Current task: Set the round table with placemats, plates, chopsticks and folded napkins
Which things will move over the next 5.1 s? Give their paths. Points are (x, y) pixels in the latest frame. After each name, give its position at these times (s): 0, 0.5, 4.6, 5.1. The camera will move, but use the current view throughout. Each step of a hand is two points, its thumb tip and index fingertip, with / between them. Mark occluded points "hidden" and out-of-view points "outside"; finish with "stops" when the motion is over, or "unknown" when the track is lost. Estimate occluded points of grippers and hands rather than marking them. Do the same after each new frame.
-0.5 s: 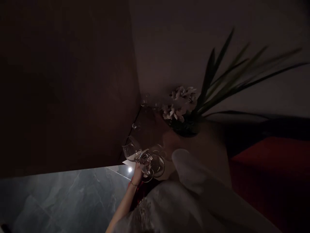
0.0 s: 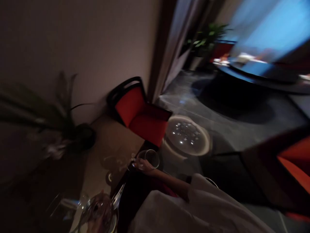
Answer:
clear wine glass: (147, 160) (258, 163) (266, 47) (280, 54)
clear wine glass: hidden (181, 126) (257, 45) (271, 46)
right hand: (135, 164)/(138, 166) (236, 159)/(233, 167) (263, 49)/(262, 50) unknown

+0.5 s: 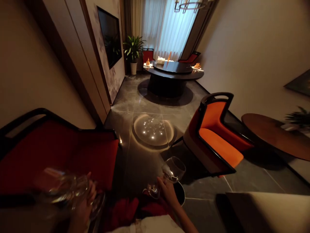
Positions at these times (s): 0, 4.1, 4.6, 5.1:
clear wine glass: (170, 173) (169, 51) (177, 54) (185, 58)
clear wine glass: (65, 188) (164, 50) (172, 50) (192, 53)
left hand: (100, 172)/(98, 166) (165, 51)/(165, 52) (172, 52)/(172, 52) (190, 55)/(190, 55)
right hand: (156, 177)/(157, 186) (168, 52)/(168, 53) unknown

